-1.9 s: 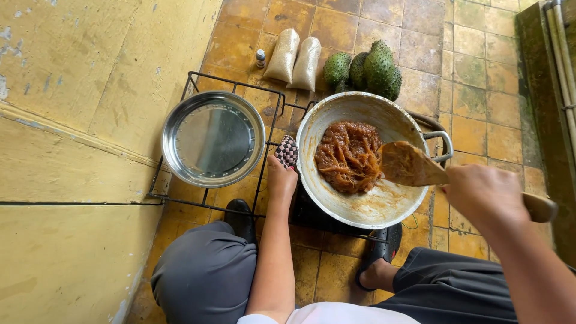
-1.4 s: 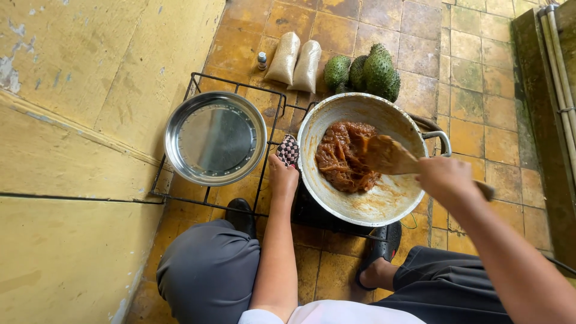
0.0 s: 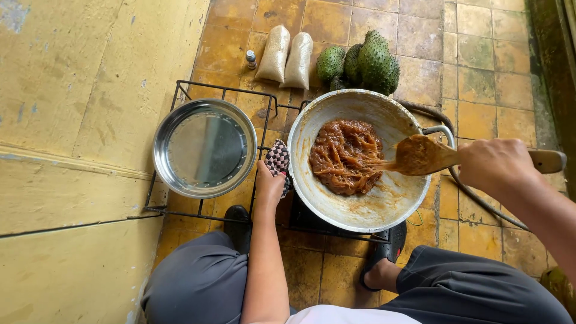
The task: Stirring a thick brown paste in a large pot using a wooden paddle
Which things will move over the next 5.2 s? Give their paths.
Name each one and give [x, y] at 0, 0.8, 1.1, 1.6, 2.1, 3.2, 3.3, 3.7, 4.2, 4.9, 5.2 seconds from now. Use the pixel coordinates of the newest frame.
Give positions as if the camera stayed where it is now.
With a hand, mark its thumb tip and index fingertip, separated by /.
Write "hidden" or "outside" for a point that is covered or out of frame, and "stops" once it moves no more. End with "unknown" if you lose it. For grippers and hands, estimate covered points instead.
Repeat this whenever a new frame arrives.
wooden paddle: [452, 157] [350, 185] [338, 158] [398, 191] [417, 156] [360, 195] [348, 185] [345, 140] [388, 196] [412, 165] [412, 192]
lump of thick brown paste: [346, 157] [339, 140] [349, 131] [361, 144] [352, 152] stops
right hand: [478, 166]/[469, 168] [354, 197]/[363, 197] [346, 165]/[336, 177] [405, 191]/[392, 200] [423, 165]/[401, 188] [369, 199]/[373, 209] [353, 191]/[358, 203] [348, 140]/[335, 153] [398, 199]/[378, 217] [420, 175]/[418, 187] [423, 201]/[428, 222]

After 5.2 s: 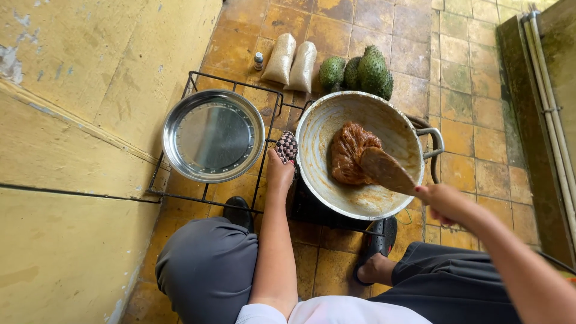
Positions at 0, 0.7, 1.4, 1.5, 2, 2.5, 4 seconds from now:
wooden paddle: [408, 184] [410, 178] [355, 154] [368, 162] [396, 186] [389, 191] [385, 197]
lump of thick brown paste: [353, 153] [350, 154] [348, 123] [351, 132] [355, 151] [352, 155] [351, 155]
right hand: [418, 193]/[422, 212] [411, 183]/[422, 184] [362, 153]/[346, 162] [374, 166]/[359, 171] [407, 187]/[388, 196] [398, 193]/[383, 211] [389, 198]/[381, 221]

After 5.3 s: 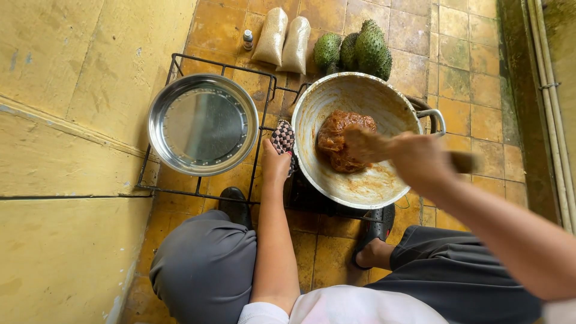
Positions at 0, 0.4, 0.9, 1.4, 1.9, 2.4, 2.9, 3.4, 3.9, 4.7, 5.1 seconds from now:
wooden paddle: [389, 149] [372, 166] [377, 140] [427, 162] [381, 156] [356, 153] [410, 181] [371, 162] [360, 147] [367, 138] [387, 159]
right hand: [403, 148]/[405, 157] [391, 181]/[392, 175] [383, 150]/[386, 148] [441, 168]/[446, 177] [389, 172]/[393, 170] [364, 162]/[365, 160] [425, 190]/[427, 190] [379, 174]/[381, 172] [369, 160]/[371, 158] [374, 153]/[377, 152] [398, 175]/[398, 171]

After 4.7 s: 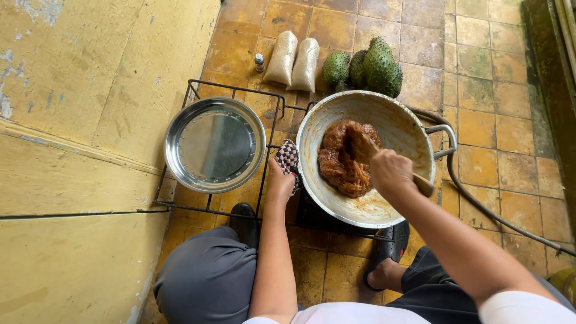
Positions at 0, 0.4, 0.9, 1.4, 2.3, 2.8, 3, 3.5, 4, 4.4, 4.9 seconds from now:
wooden paddle: [375, 154] [396, 175] [388, 153] [430, 184] [380, 177] [442, 175] [445, 162] [396, 192] [342, 169] [396, 191] [420, 189]
lump of thick brown paste: [347, 158] [348, 162] [351, 156] [350, 161] [350, 157] [350, 159] [350, 159] [345, 157] [350, 131] [370, 145] [365, 155]
right hand: [383, 169]/[385, 168] [408, 192]/[408, 188] [392, 166]/[396, 165] [441, 187]/[446, 197] [386, 179]/[390, 192] [451, 182]/[460, 186] [450, 168]/[460, 168] [402, 199]/[405, 197] [345, 159]/[336, 176] [401, 192]/[390, 198] [428, 196]/[406, 208]

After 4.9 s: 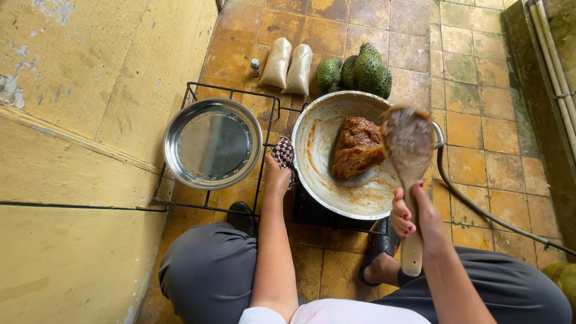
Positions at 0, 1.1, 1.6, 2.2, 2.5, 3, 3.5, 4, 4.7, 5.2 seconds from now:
wooden paddle: [410, 178] [380, 169] [394, 170] [392, 180] [386, 178] [381, 177] [380, 172] [425, 161] [427, 179] [378, 202]
right hand: [419, 184]/[398, 197] [389, 183]/[392, 178] [410, 180]/[409, 177] [398, 193]/[405, 190] [393, 192]/[398, 187] [391, 188]/[394, 189] [391, 178]/[391, 178] [431, 170]/[439, 174] [443, 182]/[443, 194] [388, 209]/[384, 207]

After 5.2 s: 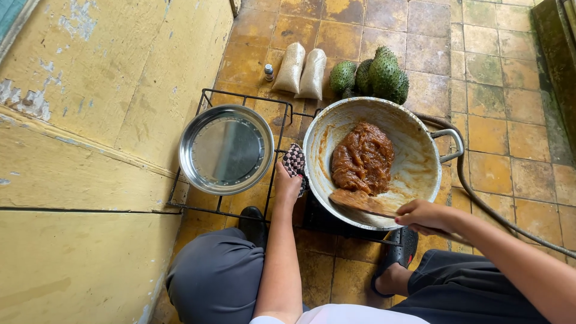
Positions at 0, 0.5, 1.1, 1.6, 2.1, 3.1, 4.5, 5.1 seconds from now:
wooden paddle: [389, 213] [332, 168] [378, 187] [387, 184] [431, 190] [397, 176] [445, 165] [411, 187]
lump of thick brown paste: [363, 159] [363, 159] [357, 161] [353, 164] [360, 161] [353, 171] [354, 163] [348, 164]
right hand: [399, 221]/[395, 218] [329, 171]/[328, 178] [383, 192]/[367, 196] [390, 186]/[377, 193] [436, 199]/[445, 205] [414, 184]/[405, 171] [464, 169]/[460, 176] [415, 194]/[416, 194]

